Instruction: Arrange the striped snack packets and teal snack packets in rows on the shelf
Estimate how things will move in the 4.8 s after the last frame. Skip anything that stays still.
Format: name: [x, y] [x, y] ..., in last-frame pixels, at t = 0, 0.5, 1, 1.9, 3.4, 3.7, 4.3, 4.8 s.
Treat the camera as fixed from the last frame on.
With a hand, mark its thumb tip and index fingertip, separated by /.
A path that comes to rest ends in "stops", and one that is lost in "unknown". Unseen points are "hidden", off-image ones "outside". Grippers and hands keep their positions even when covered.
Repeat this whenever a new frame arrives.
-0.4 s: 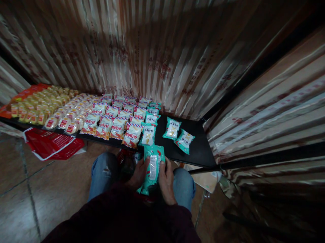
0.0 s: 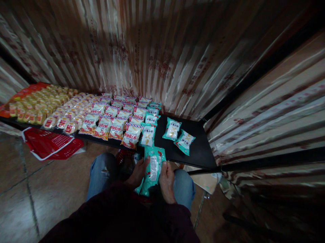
teal snack packet: [154, 165] [156, 163] [160, 159] [167, 142] [169, 132] [170, 130] [170, 123] [170, 120]
left hand: [151, 156]/[155, 161] [152, 155]/[155, 160] [158, 150]/[161, 152] [160, 151]/[161, 141] [165, 142]/[164, 131] [166, 139]/[166, 129] [165, 133]/[164, 125] [167, 129]/[165, 121]
right hand: [165, 162]/[161, 168] [166, 160]/[166, 160] [168, 156]/[163, 156] [170, 145]/[166, 144] [172, 134]/[171, 133] [173, 131]/[173, 131] [172, 127]/[173, 125] [172, 126]/[175, 124]

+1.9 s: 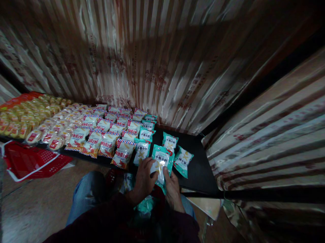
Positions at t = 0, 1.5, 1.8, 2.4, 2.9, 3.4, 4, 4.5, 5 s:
teal snack packet: [161, 163] [164, 150] [165, 147] [165, 140] [165, 135] [165, 132] [164, 130] stops
left hand: [154, 172]/[155, 161] [159, 161]/[158, 148] [161, 158]/[160, 145] [160, 150]/[159, 140] [162, 145]/[160, 136] [162, 143]/[160, 135] [162, 145]/[161, 137] stops
right hand: [165, 167]/[160, 163] [167, 151]/[167, 150] [168, 148]/[168, 148] [167, 143]/[168, 141] [167, 141]/[171, 139] [167, 138]/[171, 135] [167, 134]/[170, 132] [166, 133]/[168, 131] [165, 133]/[168, 129]

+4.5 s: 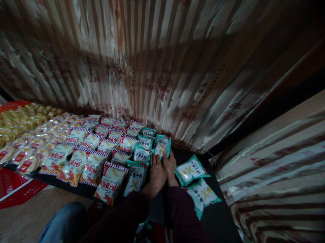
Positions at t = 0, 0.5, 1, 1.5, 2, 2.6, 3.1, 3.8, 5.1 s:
teal snack packet: [191, 171] [191, 171] [191, 171] [195, 173] [185, 184] [170, 234] outside outside outside
left hand: [160, 165]/[158, 155] [158, 166]/[157, 156] [160, 168]/[160, 159] [177, 178]/[177, 168] [171, 185]/[174, 176] [157, 222]/[160, 204] [146, 236]/[150, 216] outside/[147, 217] outside/[162, 234]
right hand: [165, 151]/[167, 148] [164, 151]/[168, 146] [166, 155]/[170, 150] [190, 165]/[192, 159] [179, 176]/[180, 166] [169, 209]/[176, 194] unknown

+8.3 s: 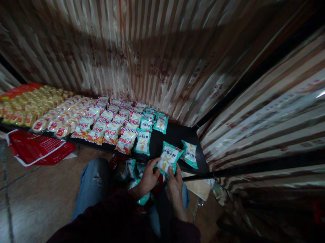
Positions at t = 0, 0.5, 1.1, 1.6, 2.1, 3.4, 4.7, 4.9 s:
teal snack packet: [169, 159] [167, 154] [166, 145] [165, 139] [165, 133] [162, 127] [161, 125] [160, 128]
left hand: [158, 170]/[161, 159] [156, 164]/[160, 155] [159, 160]/[160, 148] [160, 154]/[160, 142] [161, 147]/[161, 137] [161, 141]/[160, 133] [162, 142]/[160, 134] [163, 150]/[162, 141]

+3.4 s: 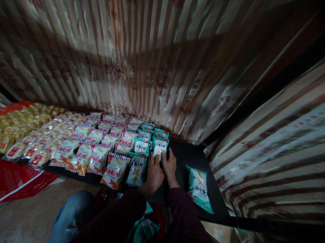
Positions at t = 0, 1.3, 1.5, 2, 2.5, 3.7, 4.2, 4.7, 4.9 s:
teal snack packet: [122, 202] [122, 202] [122, 202] [122, 202] [122, 202] [124, 207] [126, 222] [134, 227] [139, 229]
left hand: [158, 168]/[157, 155] [160, 170]/[158, 157] [161, 181]/[160, 167] [156, 216]/[158, 196] [121, 224]/[126, 205] unknown
right hand: [164, 152]/[169, 149] [163, 154]/[168, 150] [164, 164]/[167, 158] [159, 196]/[156, 186] [131, 220]/[129, 210] [121, 214]/[125, 211] [124, 232]/[126, 225] [132, 237]/[135, 217] [139, 239]/[138, 224]

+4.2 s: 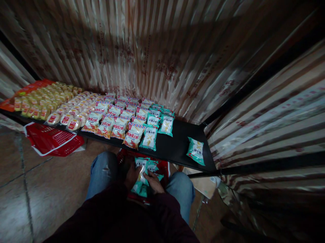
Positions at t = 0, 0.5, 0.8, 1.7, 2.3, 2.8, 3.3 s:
teal snack packet: [141, 172] [149, 171] [154, 171] [159, 171] stops
left hand: [141, 166]/[138, 163] [147, 165]/[145, 161] [150, 165]/[149, 161] [154, 170]/[155, 165] [160, 170]/[161, 169] [160, 173]/[159, 168] [157, 169]/[158, 166]
right hand: [143, 173]/[143, 172] [151, 171]/[150, 166] [157, 171]/[154, 167] [165, 173]/[162, 166] [165, 174]/[165, 167] stops

